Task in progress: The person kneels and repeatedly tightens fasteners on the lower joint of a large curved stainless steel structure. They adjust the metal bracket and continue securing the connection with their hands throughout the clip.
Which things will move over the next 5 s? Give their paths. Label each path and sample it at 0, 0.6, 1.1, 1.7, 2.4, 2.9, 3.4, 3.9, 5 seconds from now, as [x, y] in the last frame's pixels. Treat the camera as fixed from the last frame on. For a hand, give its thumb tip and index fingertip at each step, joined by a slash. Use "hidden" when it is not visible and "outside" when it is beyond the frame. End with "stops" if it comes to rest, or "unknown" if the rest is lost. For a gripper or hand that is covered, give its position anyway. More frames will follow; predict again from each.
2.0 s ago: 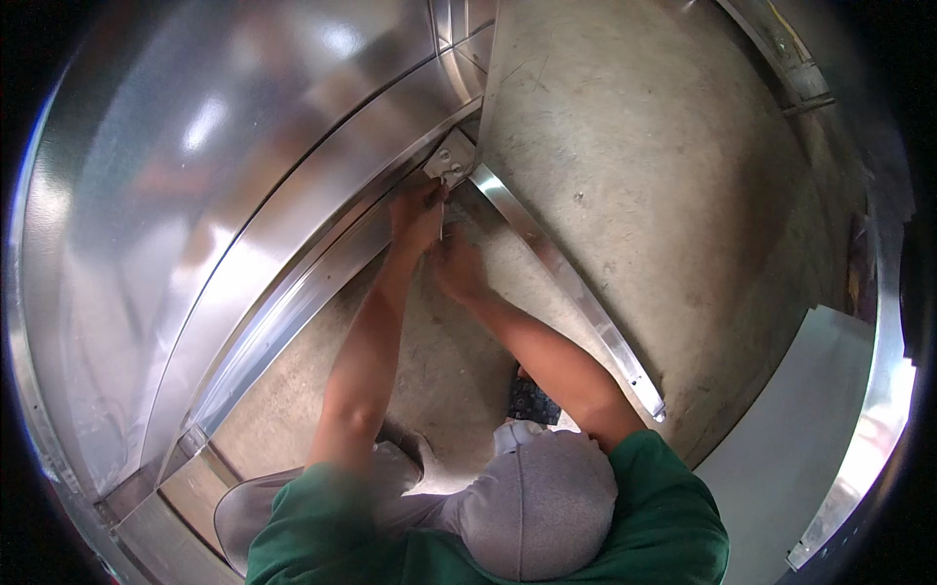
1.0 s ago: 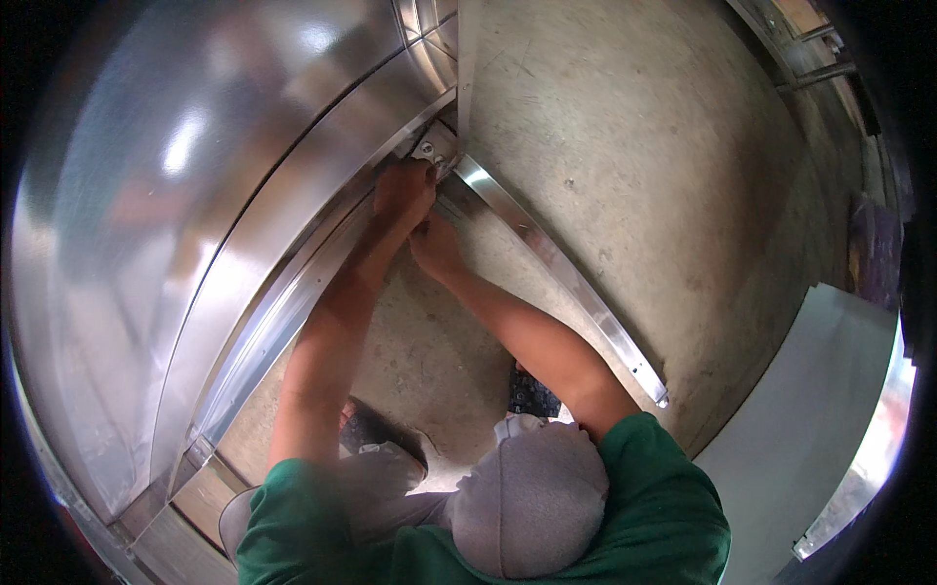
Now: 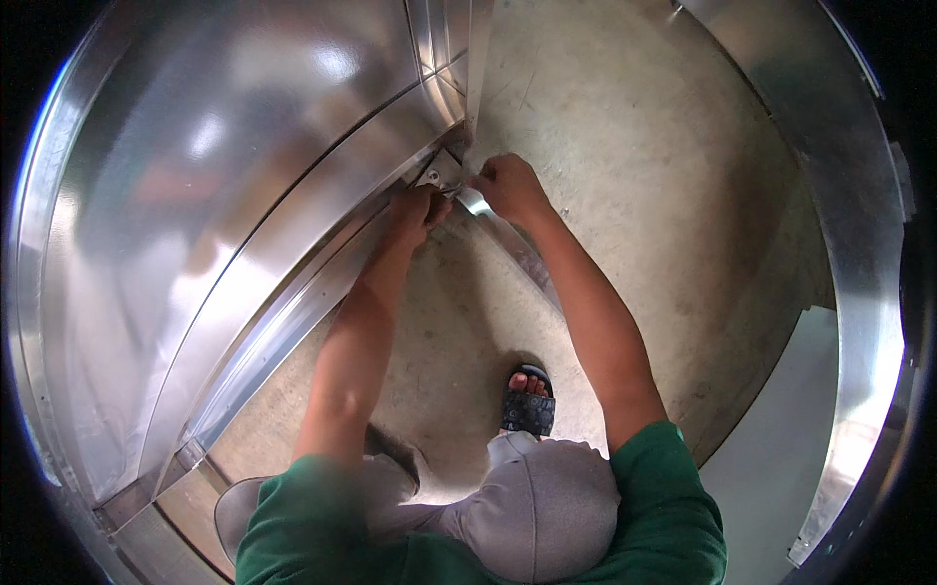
small silver wrench: [463, 189] [460, 188] [463, 191] [441, 226] [455, 216] [465, 209] [457, 192] [438, 184] hidden
right hand: [474, 183]/[487, 183] [482, 177]/[483, 182] [484, 178]/[488, 182] [452, 241]/[460, 239] [424, 250]/[429, 250] [478, 217]/[482, 216] [482, 185]/[494, 183] [457, 194]/[463, 190] [420, 249]/[420, 250]

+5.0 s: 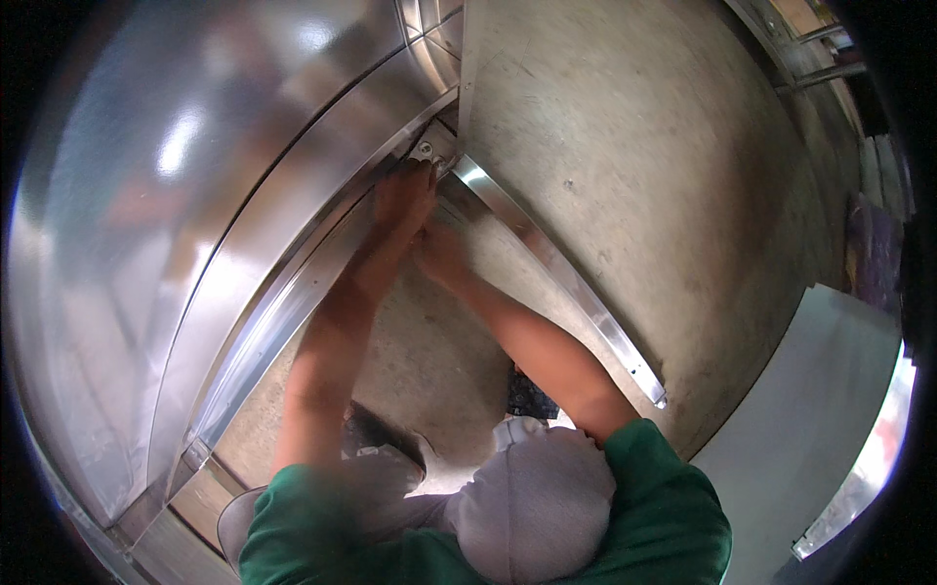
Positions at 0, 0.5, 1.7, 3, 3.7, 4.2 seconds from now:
small silver wrench: hidden [465, 182] hidden hidden [434, 183] hidden
left hand: [433, 171]/[422, 176] [428, 161]/[435, 173] [414, 162]/[408, 163] [417, 148]/[412, 153] [417, 154]/[411, 165] [417, 159]/[412, 159]
right hand: [414, 228]/[414, 228] [473, 181]/[485, 188] [407, 214]/[414, 217] [390, 209]/[401, 198] [442, 194]/[444, 196] [411, 199]/[412, 203]

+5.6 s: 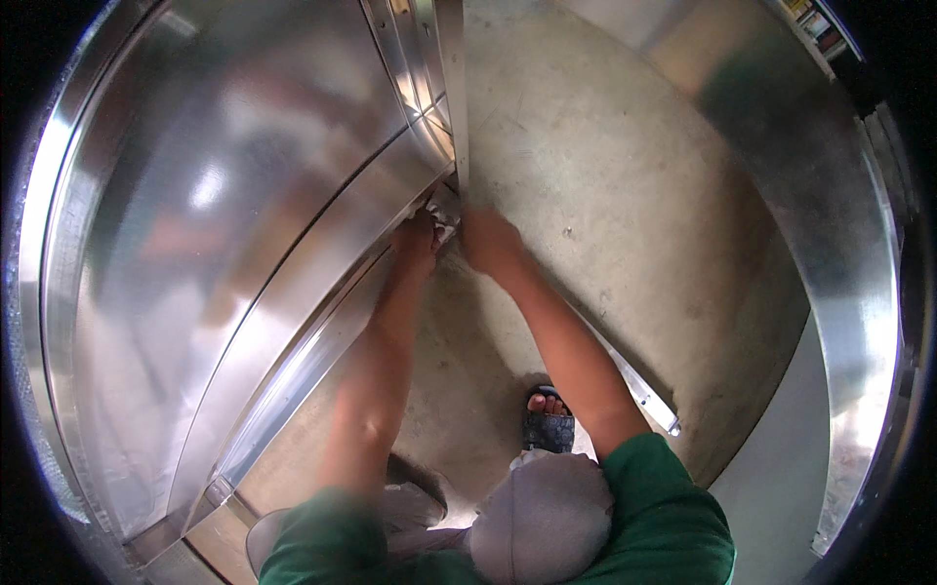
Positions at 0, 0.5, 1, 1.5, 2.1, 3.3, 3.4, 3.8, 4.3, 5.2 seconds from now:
small silver wrench: [448, 227] [446, 228] hidden hidden hidden [445, 231] [445, 231] [438, 243] [443, 237] [453, 227]
right hand: [466, 233]/[469, 232] [463, 243]/[464, 238] [435, 273]/[440, 270] [424, 267]/[433, 274] [423, 268]/[428, 267] [458, 240]/[466, 240] [460, 243]/[466, 239] [452, 266]/[454, 255] [435, 268]/[440, 265] [463, 237]/[469, 238]

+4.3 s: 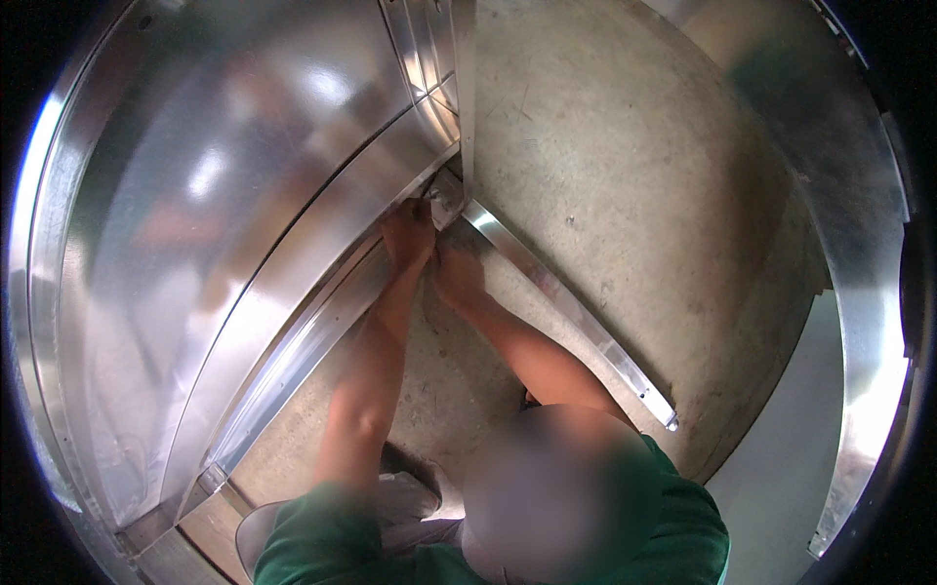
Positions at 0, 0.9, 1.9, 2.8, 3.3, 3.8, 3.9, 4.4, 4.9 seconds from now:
small silver wrench: [444, 222] [454, 212] hidden hidden [442, 249] [462, 201] stops
right hand: [435, 254]/[439, 252] [464, 223]/[470, 223] [411, 254]/[419, 255] [440, 258]/[445, 267] [441, 260]/[444, 269] [477, 188]/[488, 200] [479, 195]/[488, 210] stops

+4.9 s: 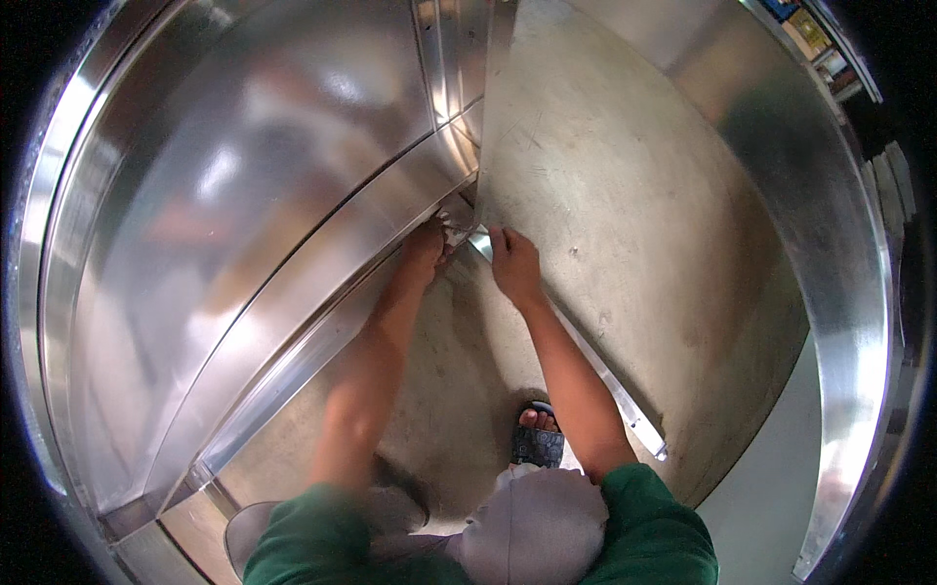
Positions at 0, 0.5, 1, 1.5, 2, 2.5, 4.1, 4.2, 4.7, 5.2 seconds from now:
small silver wrench: [468, 231] [456, 254] [445, 274] hidden hidden hidden [468, 230] [468, 232] [454, 259] [419, 265]
thin metal hex key: hidden hidden hidden hidden hidden hidden hidden hidden [413, 247] [396, 267]
left hand: [434, 217]/[440, 227] [448, 215]/[459, 224] [433, 223]/[428, 224] [433, 223]/[429, 225] [433, 227]/[429, 224] [434, 222]/[429, 221] [429, 219]/[435, 220] [429, 219]/[435, 221] [421, 250]/[432, 257] [403, 273]/[401, 269]
right hand: [492, 226]/[497, 242] [514, 221]/[511, 240] [446, 285]/[450, 294] [438, 285]/[442, 292] [439, 289]/[443, 294] [420, 286]/[417, 296] [480, 223]/[490, 233] [479, 223]/[489, 234] [483, 254]/[477, 261] [439, 241]/[426, 243]

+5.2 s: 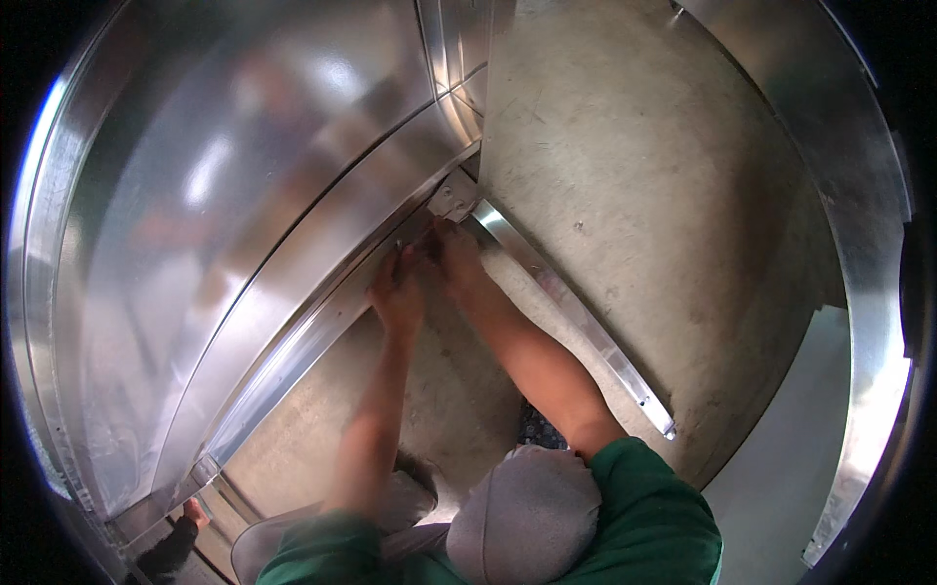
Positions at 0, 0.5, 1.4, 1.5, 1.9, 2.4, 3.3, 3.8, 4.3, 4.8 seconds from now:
left hand: [405, 251]/[403, 248] [412, 241]/[409, 241] [407, 257]/[409, 233] [410, 259]/[413, 236] [417, 248]/[419, 231] [302, 437]/[293, 454] [451, 345]/[449, 321] [455, 315]/[450, 291] [457, 251]/[444, 230] [443, 253]/[430, 234]
right hand: [441, 218]/[428, 221] [440, 221]/[435, 223] [429, 232]/[421, 208] [429, 234]/[422, 212] [423, 232]/[422, 216] [435, 218]/[430, 198] [424, 218]/[435, 186] [424, 220]/[440, 195] [434, 232]/[446, 207] [407, 225]/[414, 202]

